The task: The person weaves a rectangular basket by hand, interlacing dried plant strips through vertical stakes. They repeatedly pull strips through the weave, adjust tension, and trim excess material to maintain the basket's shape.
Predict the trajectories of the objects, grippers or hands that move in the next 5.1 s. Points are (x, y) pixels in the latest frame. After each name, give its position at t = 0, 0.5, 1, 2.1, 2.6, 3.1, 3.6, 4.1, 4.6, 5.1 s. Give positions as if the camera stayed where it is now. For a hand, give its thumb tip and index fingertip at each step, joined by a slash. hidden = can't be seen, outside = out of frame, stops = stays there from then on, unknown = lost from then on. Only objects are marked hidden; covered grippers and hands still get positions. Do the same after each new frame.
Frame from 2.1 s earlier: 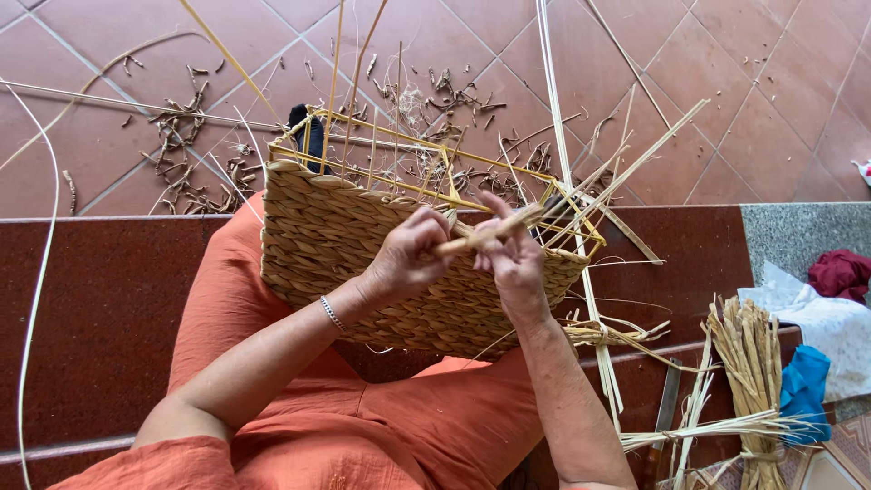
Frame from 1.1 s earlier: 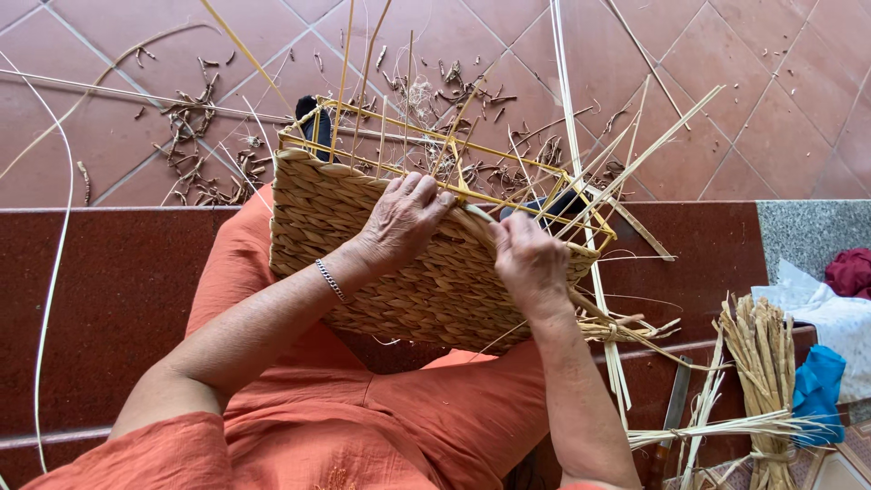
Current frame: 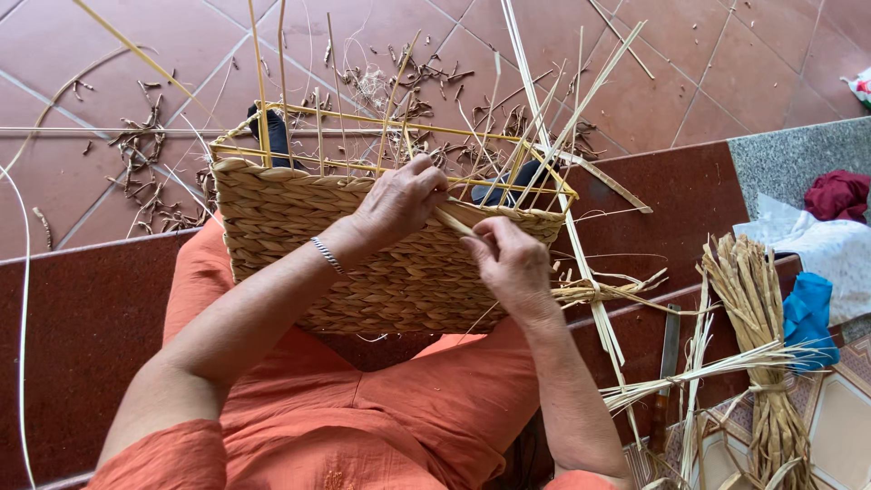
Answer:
woven basket with yellow wire frame: (388, 234) (388, 234) (386, 234) (385, 232) (385, 233) (384, 233) (380, 235) (385, 236) (405, 231) (387, 223)
dried plant weaving strip: (460, 225) (590, 236) (468, 225) (466, 217) (522, 225) (474, 218) (502, 243) (502, 241) (489, 229) (489, 229)
left hand: (444, 194)/(446, 183) (450, 227)/(439, 202) (429, 214)/(437, 201) (445, 198)/(466, 186) (456, 231)/(459, 205) (443, 205)/(451, 199) (454, 169)/(461, 168) (436, 187)/(443, 146) (234, 179)/(264, 190) (231, 129)/(256, 144)
right hand: (469, 235)/(481, 230) (491, 202)/(495, 195) (455, 198)/(476, 199) (466, 228)/(477, 208) (476, 203)/(481, 198) (472, 197)/(480, 197) (524, 219)/(545, 229) (543, 210)/(558, 221) (565, 210)/(579, 222) (551, 215)/(565, 231)

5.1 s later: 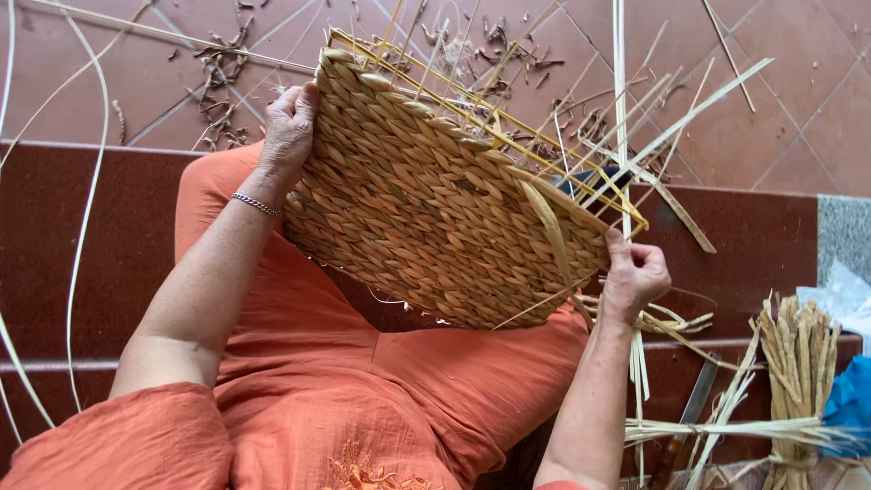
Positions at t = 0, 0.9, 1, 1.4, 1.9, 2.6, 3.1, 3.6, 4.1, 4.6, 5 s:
dried plant weaving strip: (553, 234) (553, 234) (553, 234) (553, 234) (549, 220) (540, 213) (547, 223) (558, 214) (682, 245) (589, 204) (561, 208)
left hand: (316, 67)/(335, 87) (306, 58)/(330, 68) (304, 62)/(322, 68) (412, 144)/(420, 127) (505, 170)/(520, 149) (526, 160)/(535, 152) (526, 159)/(542, 125) (540, 165)/(553, 162) (521, 202)/(536, 189) (541, 184)/(536, 176) (539, 170)/(533, 156)
right hand: (611, 229)/(621, 249) (615, 224)/(624, 240) (613, 227)/(621, 240) (610, 226)/(630, 231) (553, 207)/(566, 213) (551, 216)/(563, 213) (558, 220)/(575, 226) (561, 234)/(571, 230) (585, 182)/(591, 182) (557, 193)/(574, 194) (547, 196)/(564, 213)

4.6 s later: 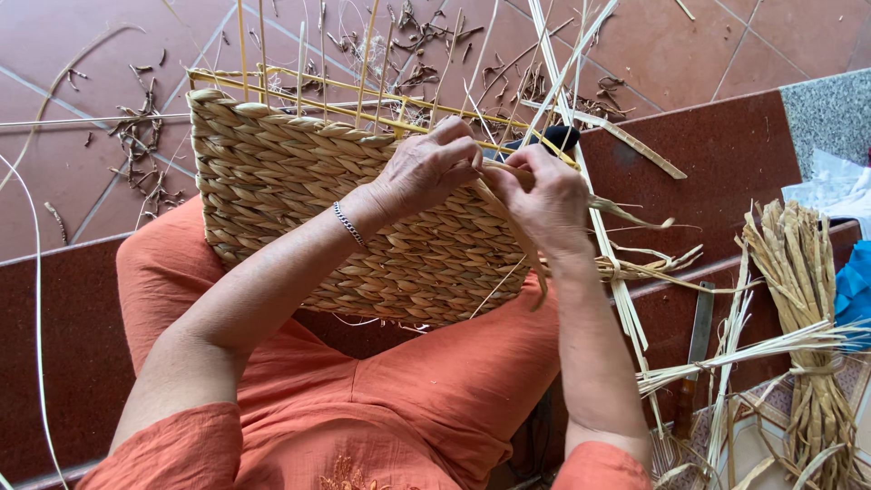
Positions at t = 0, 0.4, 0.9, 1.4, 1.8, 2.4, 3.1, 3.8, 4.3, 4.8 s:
woven basket with yellow wire frame: (370, 201) (370, 201) (370, 201) (368, 202) (366, 201) (363, 199) (343, 195) (348, 198) (371, 204) (369, 204)
dried plant weaving strip: (517, 180) (497, 190) (506, 191) (511, 181) (530, 224) (497, 181) (512, 213) (520, 211) (497, 186) (503, 199)
left hand: (476, 168)/(469, 161) (475, 152)/(463, 140) (479, 155)/(490, 136) (483, 178)/(504, 159) (505, 191)/(491, 173) (482, 173)/(481, 163) (464, 144)/(472, 110) (469, 157)/(471, 149) (461, 190)/(464, 181) (483, 152)/(485, 128)
right hand: (496, 171)/(514, 167) (490, 177)/(512, 188) (496, 210)/(518, 197) (521, 178)/(525, 174) (534, 178)/(535, 191) (494, 166)/(526, 179) (572, 253)/(572, 244) (585, 208)/(589, 207) (486, 176)/(509, 179) (513, 173)/(533, 171)

